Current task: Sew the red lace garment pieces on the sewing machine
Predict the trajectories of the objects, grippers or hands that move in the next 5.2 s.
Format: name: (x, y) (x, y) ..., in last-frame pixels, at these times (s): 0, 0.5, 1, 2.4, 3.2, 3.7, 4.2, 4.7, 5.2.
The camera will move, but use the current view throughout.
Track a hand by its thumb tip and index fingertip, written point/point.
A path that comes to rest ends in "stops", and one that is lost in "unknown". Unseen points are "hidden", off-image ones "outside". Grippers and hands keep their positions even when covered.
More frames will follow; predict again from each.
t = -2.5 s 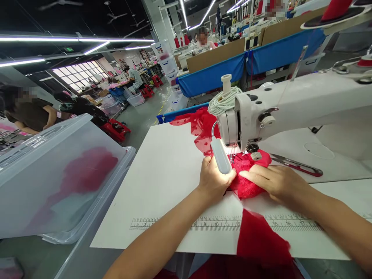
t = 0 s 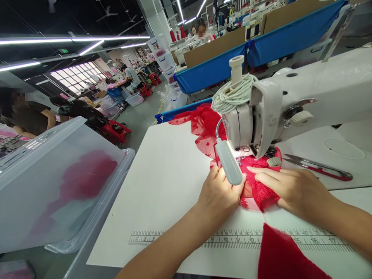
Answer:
red lace garment piece: (253, 181) (253, 177) (251, 170) (254, 169) (253, 170) (253, 176) (253, 175) (251, 173) (251, 171)
left hand: (230, 181)/(240, 178) (238, 191)/(241, 193) (236, 181)/(234, 187) (247, 184)/(247, 183) (239, 183)/(238, 191) (257, 204)/(245, 190) (281, 237)/(246, 186) (274, 229)/(244, 177) (273, 227)/(245, 176)
right hand: (284, 189)/(258, 182) (270, 187)/(255, 179) (257, 174)/(272, 189) (260, 178)/(260, 185) (261, 185)/(255, 186) (279, 190)/(265, 189) (277, 188)/(263, 186) (278, 182)/(261, 179) (278, 178)/(265, 178)

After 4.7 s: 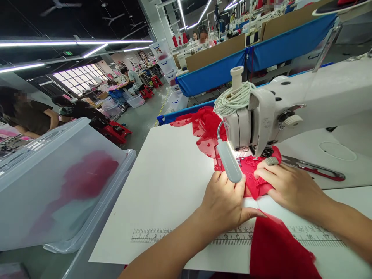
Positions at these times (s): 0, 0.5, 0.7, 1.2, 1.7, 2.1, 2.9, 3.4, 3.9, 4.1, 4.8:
red lace garment piece: (250, 173) (250, 171) (250, 171) (249, 169) (249, 166) (250, 164) (248, 168) (247, 166) (246, 164) stops
triangular red fabric piece: (278, 250) (278, 250) (278, 250) (278, 250) (278, 250) (278, 250) (278, 250) (278, 250) (273, 239) (271, 236) (271, 235)
left hand: (271, 225)/(244, 177) (271, 223)/(244, 176) (273, 227)/(245, 177) (260, 202)/(244, 177) (233, 180)/(238, 187) (242, 179)/(243, 183) (273, 216)/(248, 183) (274, 216)/(246, 181) (268, 207)/(243, 174) (269, 207)/(243, 175) (267, 204)/(244, 176)
right hand: (276, 181)/(260, 179) (276, 177)/(263, 178) (276, 177)/(264, 177) (276, 169)/(263, 168) (256, 183)/(251, 181) (253, 179)/(252, 180) (274, 174)/(263, 179) (273, 172)/(262, 174) (274, 171)/(261, 172) (265, 177)/(250, 175) (262, 180)/(248, 178)

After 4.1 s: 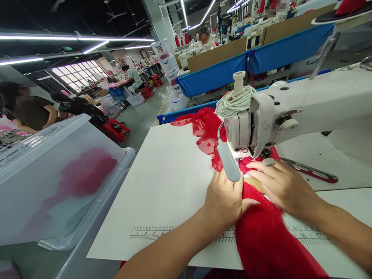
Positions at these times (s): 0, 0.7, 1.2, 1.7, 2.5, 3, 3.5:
red lace garment piece: (244, 163) (243, 163) (243, 161) (241, 160) (238, 154) (212, 151) (207, 147)
triangular red fabric piece: (266, 232) (266, 232) (266, 231) (269, 232) (260, 220) (243, 183) (247, 188)
pile of dotted red mesh pieces: (204, 127) (204, 127) (204, 127) (204, 127) (204, 127) (198, 118) (199, 118)
left hand: (265, 206)/(241, 176) (263, 204)/(242, 176) (263, 207)/(242, 173) (258, 201)/(242, 172) (234, 184)/(236, 176) (220, 140)/(223, 131) (204, 115)/(204, 112)
right hand: (262, 177)/(248, 175) (259, 180)/(246, 178) (264, 177)/(248, 178) (260, 175)/(248, 175) (259, 173)/(248, 175) (255, 169)/(241, 164) (254, 169)/(242, 162)

